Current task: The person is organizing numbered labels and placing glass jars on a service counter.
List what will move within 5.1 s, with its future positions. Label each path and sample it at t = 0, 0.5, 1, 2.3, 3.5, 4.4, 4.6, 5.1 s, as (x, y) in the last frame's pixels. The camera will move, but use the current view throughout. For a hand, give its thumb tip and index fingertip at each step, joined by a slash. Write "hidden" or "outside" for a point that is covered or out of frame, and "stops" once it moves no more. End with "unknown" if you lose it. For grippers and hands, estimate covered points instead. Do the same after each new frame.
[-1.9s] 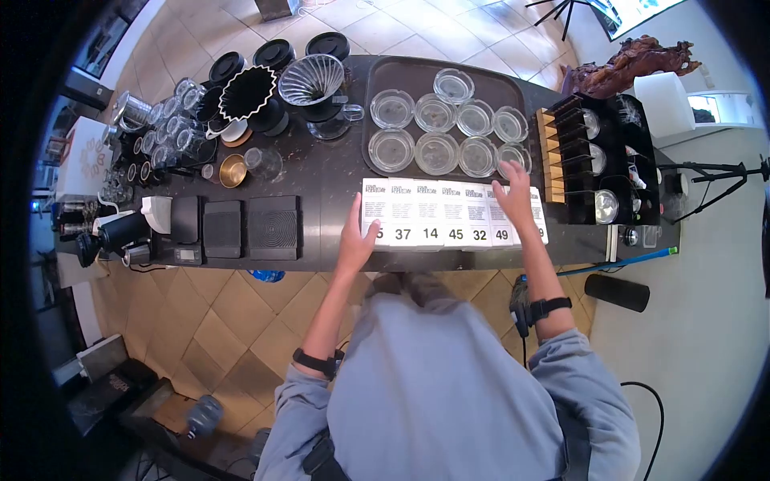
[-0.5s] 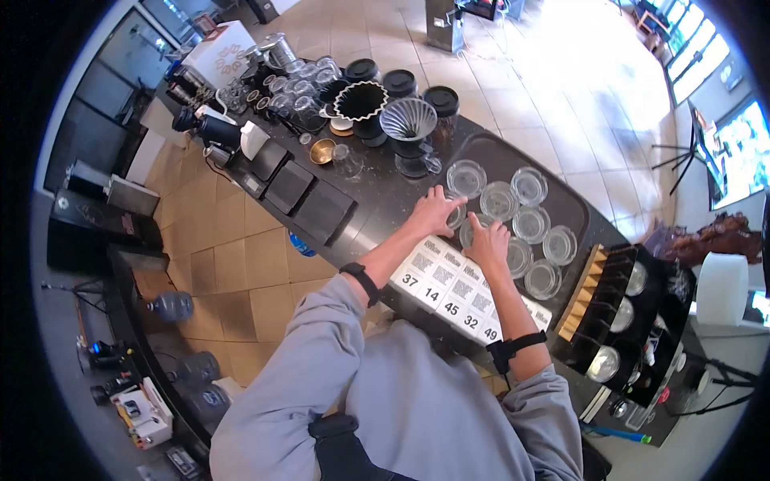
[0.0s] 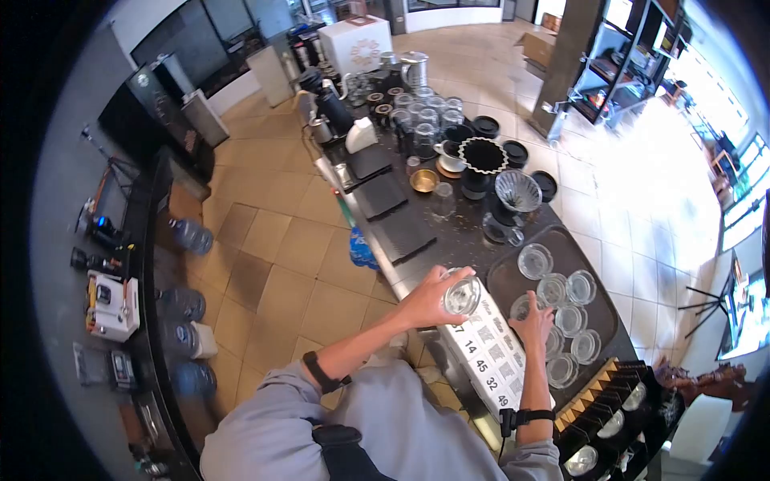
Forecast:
round clear glass ashtray: (462, 295) (373, 293) (236, 285) (139, 236) (135, 266) stops
round clear glass ashtray: (526, 311) (541, 313) (328, 270) (141, 187) (128, 248) stops
left hand: (464, 320)/(471, 271) (381, 317)/(375, 268) (242, 303)/(231, 263) (146, 235)/(137, 234) (140, 263)/(130, 270) stops
right hand: (515, 322)/(533, 292) (528, 323)/(560, 295) (323, 279)/(348, 237) (151, 194)/(148, 180) (137, 248)/(129, 257) (139, 248)/(128, 255) (138, 248)/(128, 253) (137, 249)/(127, 249)

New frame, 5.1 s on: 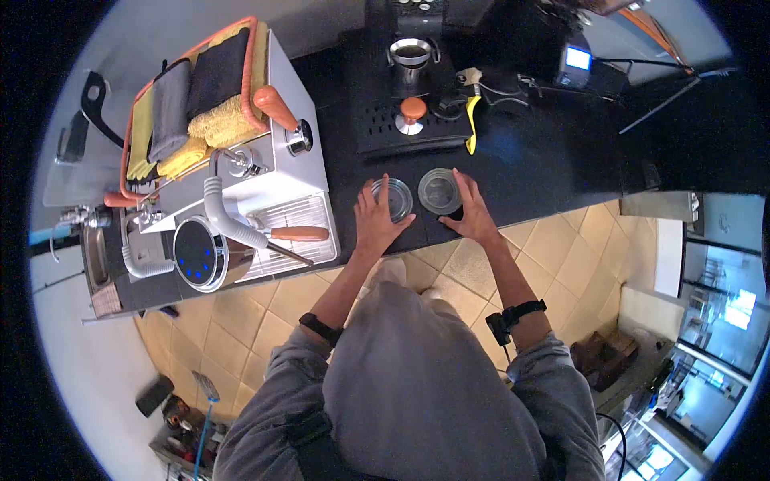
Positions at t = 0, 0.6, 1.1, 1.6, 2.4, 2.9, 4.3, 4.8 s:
left hand: (415, 218)/(384, 174) (435, 323)/(448, 320) (407, 427)/(408, 424) (420, 403)/(417, 399) (335, 472)/(336, 468) outside outside outside
right hand: (443, 219)/(457, 169) (453, 378)/(471, 370) (338, 437)/(337, 433) (295, 420)/(296, 416) (257, 425)/(254, 419) outside outside outside

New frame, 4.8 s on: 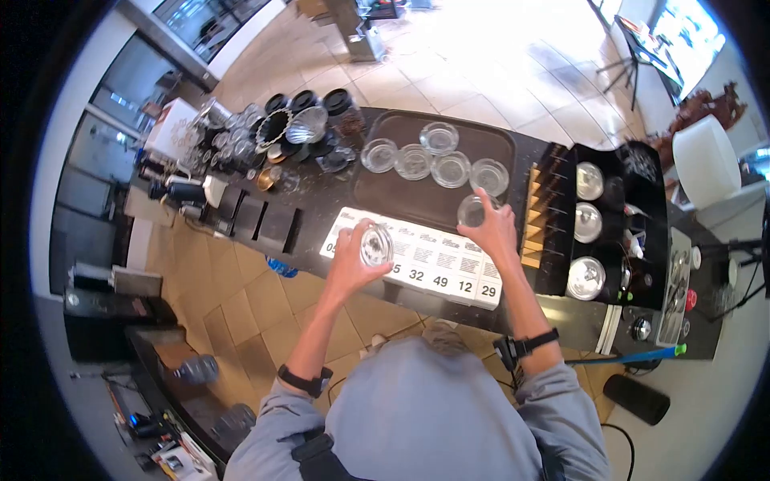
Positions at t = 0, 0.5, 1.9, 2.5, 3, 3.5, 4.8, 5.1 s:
round clear glass ashtray: (374, 245) (280, 332) (184, 398) (164, 400) (158, 397) (165, 402) stops
round clear glass ashtray: (475, 212) (343, 305) (154, 336) (141, 361) (148, 384) (154, 391) stops
left hand: (389, 265)/(371, 219) (287, 351)/(261, 321) (178, 392)/(174, 398) (160, 396)/(157, 403) (155, 392)/(152, 398) (161, 396)/(159, 404) stops
right hand: (463, 231)/(480, 190) (327, 325)/(340, 279) (157, 342)/(149, 331) (143, 364)/(138, 360) (150, 382)/(145, 388) (156, 389)/(150, 397) stops

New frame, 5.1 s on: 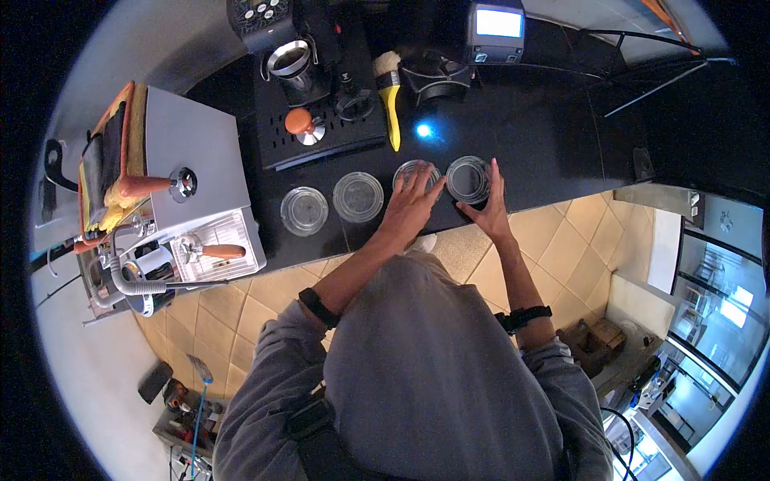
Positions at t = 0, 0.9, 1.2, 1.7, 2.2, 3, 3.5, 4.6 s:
left hand: (427, 203)/(442, 176) (431, 207)/(442, 177) (443, 235)/(452, 225) (436, 254)/(446, 244) (465, 346)/(474, 343) (427, 402)/(430, 397) (366, 446)/(367, 442) outside
right hand: (459, 204)/(496, 160) (460, 203)/(497, 159) (459, 203)/(498, 159) (472, 213)/(514, 183) (446, 373)/(456, 366) (319, 408)/(321, 404) (294, 427)/(294, 423) outside

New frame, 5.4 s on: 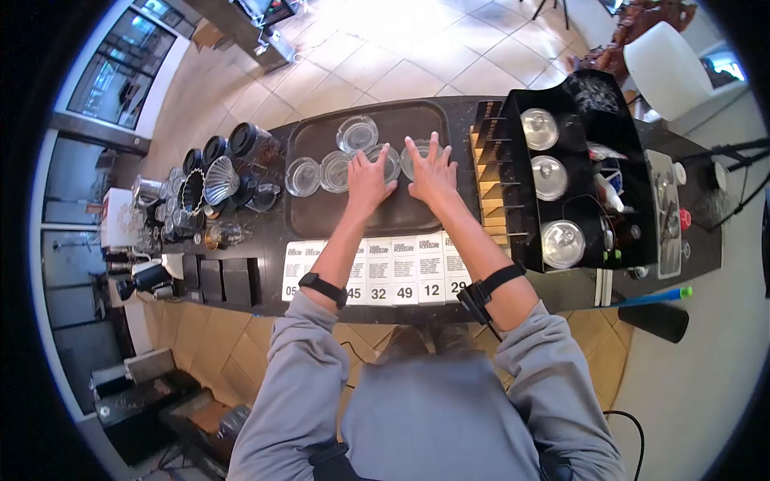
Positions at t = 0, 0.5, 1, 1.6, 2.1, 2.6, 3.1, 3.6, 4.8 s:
round clear glass ashtray: (381, 164) (382, 165) (389, 186) (330, 261) (242, 383) (238, 434) (213, 441) (206, 447) (199, 452)
round clear glass ashtray: (420, 159) (419, 159) (418, 159) (416, 165) (258, 333) (207, 393) (186, 400) (178, 411) (192, 440)
left hand: (393, 184)/(387, 145) (392, 186)/(389, 146) (397, 210)/(396, 168) (349, 283)/(315, 240) (250, 397)/(221, 377) (235, 438)/(223, 436) (207, 440)/(201, 444) (197, 446)/(199, 452) (192, 450)/(194, 458)
right hand: (416, 184)/(410, 139) (411, 183)/(408, 141) (412, 184)/(408, 141) (408, 184)/(404, 144) (259, 357)/(238, 315) (210, 410)/(192, 390) (185, 413)/(176, 403) (177, 421)/(171, 417) (190, 443)/(184, 448)

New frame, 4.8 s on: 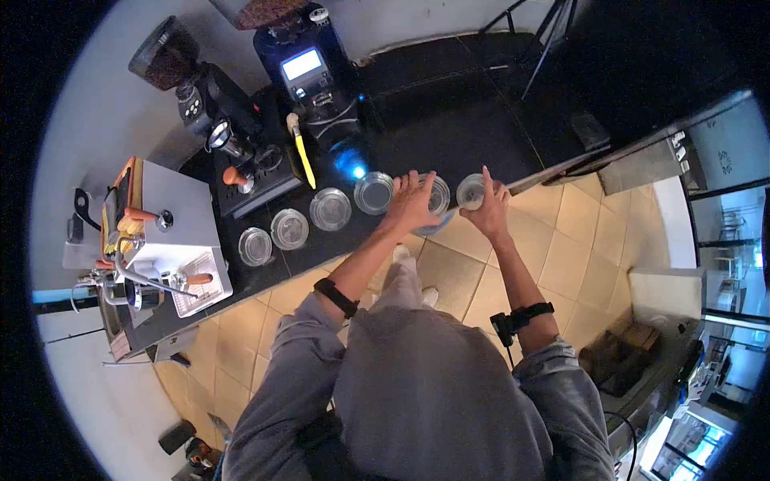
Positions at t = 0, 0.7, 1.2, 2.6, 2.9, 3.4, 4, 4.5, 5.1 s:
round clear glass ashtray: (430, 195) (429, 182) (426, 182) (430, 172) (430, 172) (430, 172) hidden hidden hidden
round clear glass ashtray: (474, 192) (469, 174) (468, 172) (473, 159) (473, 159) (473, 159) hidden hidden hidden
left hand: (435, 221)/(431, 173) (428, 199)/(427, 154) (429, 199)/(423, 151) (322, 315)/(323, 312) (315, 318)/(313, 317) (320, 355)/(318, 352) (341, 451)/(339, 447) outside outside
right hand: (463, 213)/(486, 169) (454, 187)/(469, 140) (448, 185)/(468, 140) (463, 353)/(460, 353) (424, 415)/(426, 413) (327, 455)/(326, 452) (266, 452)/(266, 449) (251, 463)/(253, 461) outside

